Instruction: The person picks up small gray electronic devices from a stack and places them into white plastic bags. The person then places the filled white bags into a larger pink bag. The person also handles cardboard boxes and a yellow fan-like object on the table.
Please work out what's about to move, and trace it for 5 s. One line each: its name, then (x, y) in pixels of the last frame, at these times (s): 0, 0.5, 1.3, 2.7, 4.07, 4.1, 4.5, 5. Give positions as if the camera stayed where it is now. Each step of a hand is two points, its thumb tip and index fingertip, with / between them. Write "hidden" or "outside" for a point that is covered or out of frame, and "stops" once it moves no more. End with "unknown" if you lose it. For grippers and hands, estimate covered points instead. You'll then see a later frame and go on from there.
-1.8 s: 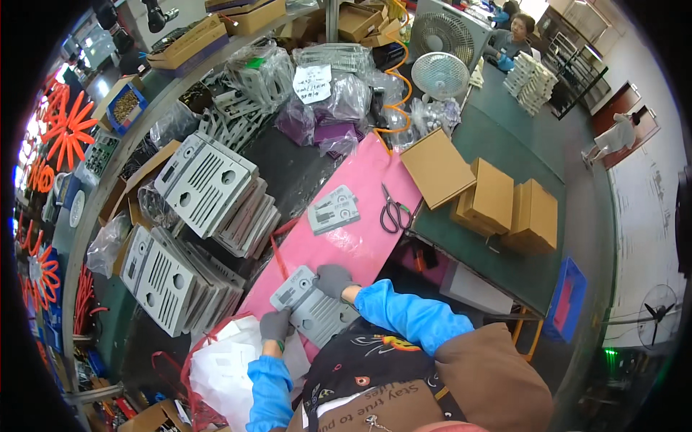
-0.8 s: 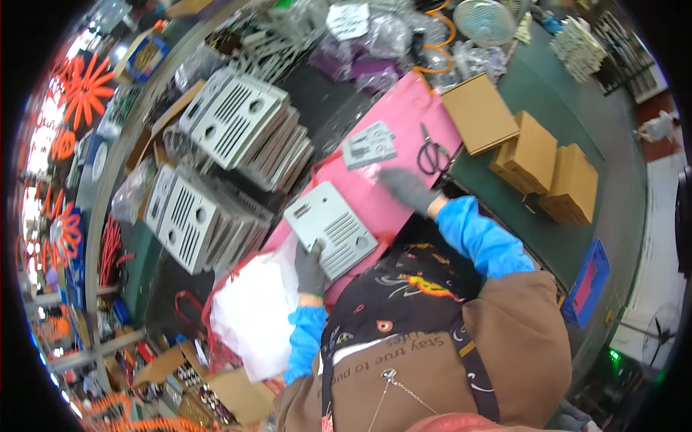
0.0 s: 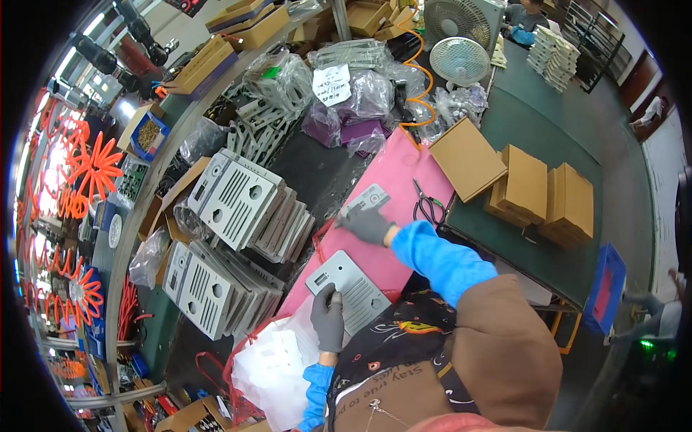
gray printed label sticker: (350, 214) (353, 305) (358, 315) (367, 280) (332, 292) (332, 290) (331, 276) (332, 276)
left hand: (339, 295)/(333, 288) (362, 306)/(359, 305) (358, 321)/(361, 317) (339, 321)/(330, 309) (322, 310)/(327, 309) (320, 308)/(326, 306) (319, 295)/(322, 299) (321, 296)/(322, 299)
right hand: (352, 229)/(344, 221) (373, 313)/(353, 295) (374, 319)/(353, 308) (383, 269)/(378, 271) (361, 277)/(361, 272) (363, 272)/(364, 272) (355, 260)/(362, 258) (355, 263)/(362, 262)

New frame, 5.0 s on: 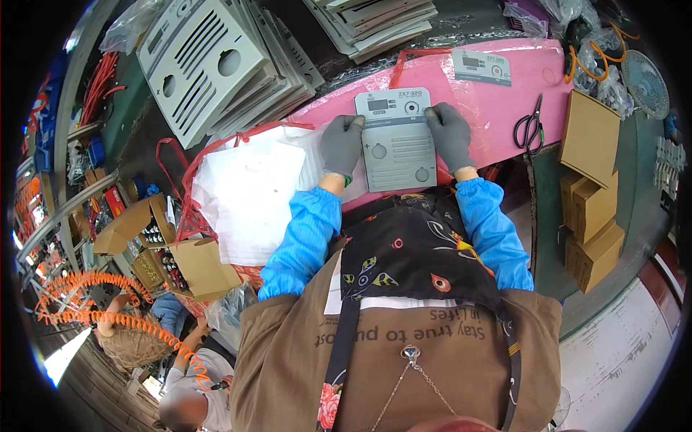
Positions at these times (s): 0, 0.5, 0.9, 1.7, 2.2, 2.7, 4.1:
gray vented metal panel: (397, 140) (397, 140) (397, 140) (397, 140) (397, 140) (412, 149) hidden
gray printed label sticker: (394, 107) (393, 107) (394, 108) (394, 108) (394, 102) (412, 98) hidden
bundle of white sheets and red straps: (252, 194) (252, 194) (252, 194) (252, 194) (252, 194) (252, 194) (278, 191)
left hand: (360, 119)/(356, 122) (361, 119)/(359, 124) (360, 119)/(359, 123) (360, 119)/(358, 122) (366, 112)/(345, 117) (412, 142)/(398, 132) (214, 221)/(195, 213)
right hand: (429, 111)/(434, 115) (429, 113)/(433, 115) (429, 112)/(434, 115) (430, 112)/(434, 115) (427, 107)/(435, 106) (436, 110)/(431, 125) (391, 137)/(389, 127)

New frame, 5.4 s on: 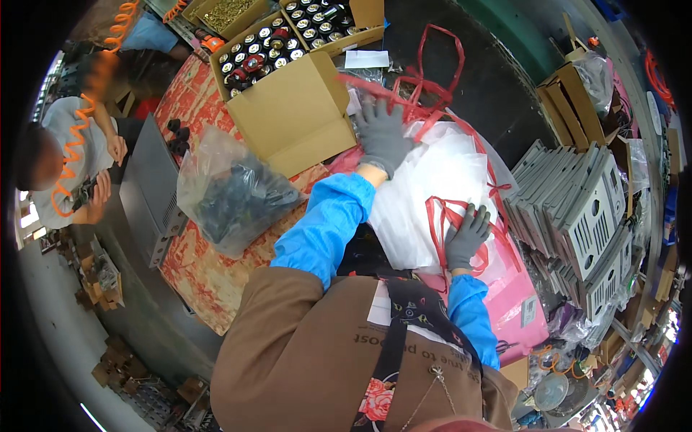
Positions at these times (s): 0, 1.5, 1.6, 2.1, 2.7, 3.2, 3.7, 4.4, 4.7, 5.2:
bundle of white sheets and red straps: (432, 194) (432, 187) (431, 181) (428, 188) (430, 196) (433, 193) (447, 211) (448, 212) (458, 210) (443, 210)
left hand: (417, 144)/(395, 97) (400, 73)/(395, 64) (390, 69)/(385, 61) (396, 142)/(394, 123) (414, 191)/(396, 147) (402, 163)/(399, 145) (435, 230)/(442, 215) (428, 225)/(425, 220) (441, 234)/(437, 213) (411, 178)/(409, 178)
right hand: (454, 225)/(474, 204) (450, 226)/(469, 208) (451, 224)/(470, 207) (452, 222)/(472, 205) (435, 218)/(445, 197) (430, 217)/(445, 194) (429, 224)/(444, 204) (495, 296)/(506, 281) (443, 222)/(461, 197) (444, 220)/(457, 201)

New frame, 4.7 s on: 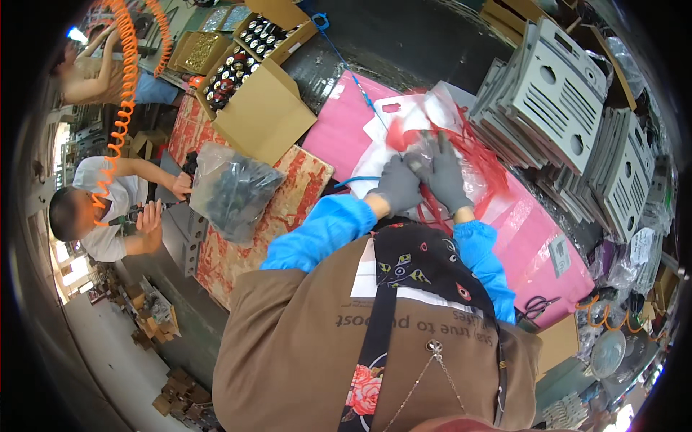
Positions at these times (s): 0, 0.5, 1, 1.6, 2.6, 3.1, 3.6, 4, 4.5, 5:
bundle of white sheets and red straps: (430, 151) (420, 157) (413, 160) (423, 151) (440, 168) (431, 169) (436, 172) (438, 176) (452, 182) (462, 204)
blue strap with cord: (357, 180) (357, 180) (313, 171) (324, 159) stops
left hand: (421, 179)/(413, 161) (371, 132)/(376, 135) (303, 132)/(305, 123) (400, 129)/(383, 103) (425, 182)/(434, 157) (392, 137)/(377, 107) (426, 169)/(417, 160) (431, 182)/(410, 153) (445, 201)/(427, 172) (471, 229)/(464, 194)
right hand: (413, 164)/(425, 135) (428, 168)/(431, 144) (428, 167)/(432, 145) (431, 171)/(436, 146) (446, 176)/(440, 164) (439, 157)/(444, 149) (440, 165)/(443, 155) (447, 169)/(446, 158) (455, 193)/(461, 185) (472, 191)/(471, 184)

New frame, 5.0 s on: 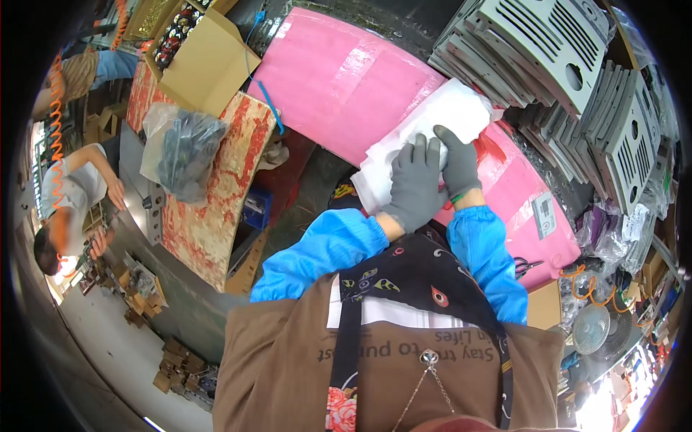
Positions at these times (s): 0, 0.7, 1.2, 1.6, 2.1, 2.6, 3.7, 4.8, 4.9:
bundle of white sheets and red straps: (427, 146) (452, 159) (373, 121) (224, 246) (276, 382) (327, 378) (324, 292) stops
left hand: (438, 176)/(428, 134) (450, 178)/(425, 129) (365, 173)/(364, 145) (255, 284)/(249, 244) (294, 388)/(289, 370) (347, 369)/(346, 355) (348, 265)/(355, 263) (395, 225)/(401, 216) (390, 201)/(398, 191)
right hand: (440, 132)/(440, 124) (456, 161)/(478, 159) (395, 147)/(409, 120) (252, 274)/(246, 229) (285, 383)/(264, 375) (328, 371)/(317, 371) (305, 255)/(306, 254) (302, 287)/(302, 284) (328, 310)/(329, 307)

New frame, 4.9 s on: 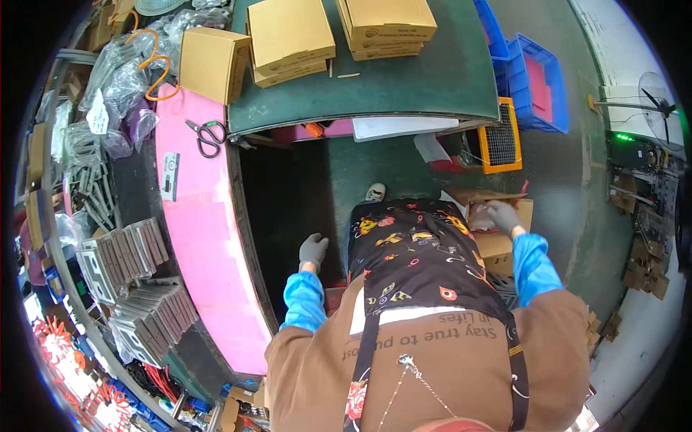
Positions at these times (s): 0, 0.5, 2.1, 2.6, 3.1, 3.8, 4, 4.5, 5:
bundle of white sheets and red straps: (483, 216) (490, 211) (476, 221) (493, 230) (493, 230) hidden hidden hidden hidden
yellow heater with wire grille: (500, 135) (500, 135) (500, 135) (498, 134) (496, 170) (469, 207) hidden hidden hidden
left hand: (326, 240)/(318, 235) (420, 119)/(436, 94) (406, 117)/(420, 88) (417, 113)/(433, 89) (440, 108)/(453, 89) (341, 192)/(342, 177) (330, 190)/(323, 178) (357, 258)/(353, 261) (337, 316)/(346, 300)
right hand: (489, 210)/(487, 207) (489, 201)/(488, 201) (476, 212)/(475, 214) (490, 165)/(484, 166) (460, 198)/(474, 194) (430, 222)/(430, 218) (407, 127)/(398, 120) (376, 185)/(374, 184) (329, 216)/(331, 209)

